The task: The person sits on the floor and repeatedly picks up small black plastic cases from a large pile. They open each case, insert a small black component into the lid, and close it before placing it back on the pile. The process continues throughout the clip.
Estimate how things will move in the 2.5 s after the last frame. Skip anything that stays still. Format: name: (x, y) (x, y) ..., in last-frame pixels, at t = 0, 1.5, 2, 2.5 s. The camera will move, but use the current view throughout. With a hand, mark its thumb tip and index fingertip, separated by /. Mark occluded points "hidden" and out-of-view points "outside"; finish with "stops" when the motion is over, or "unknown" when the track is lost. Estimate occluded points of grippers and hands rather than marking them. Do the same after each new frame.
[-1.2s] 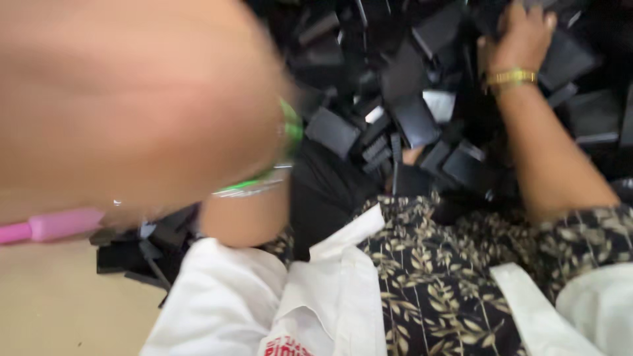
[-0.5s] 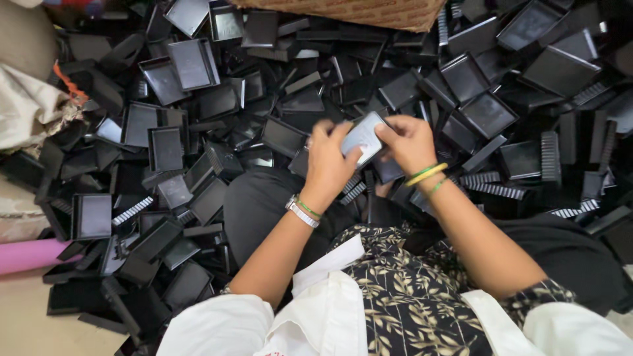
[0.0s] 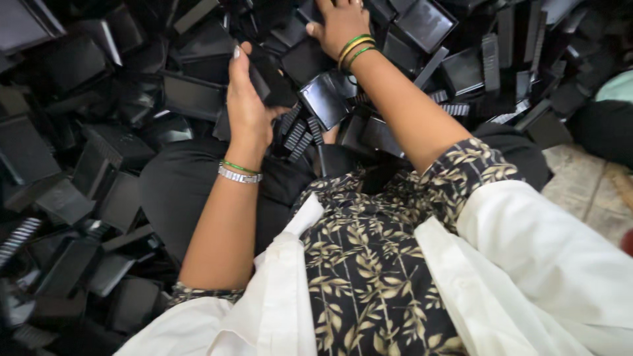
small black plastic case: (269, 79) (319, 96) (312, 66) hidden
ribbed black plastic insert: hidden (327, 83) (322, 67) hidden
left hand: (237, 53)/(253, 42) (320, 93)/(306, 58) (245, 70)/(272, 43) (240, 57)/(243, 47)

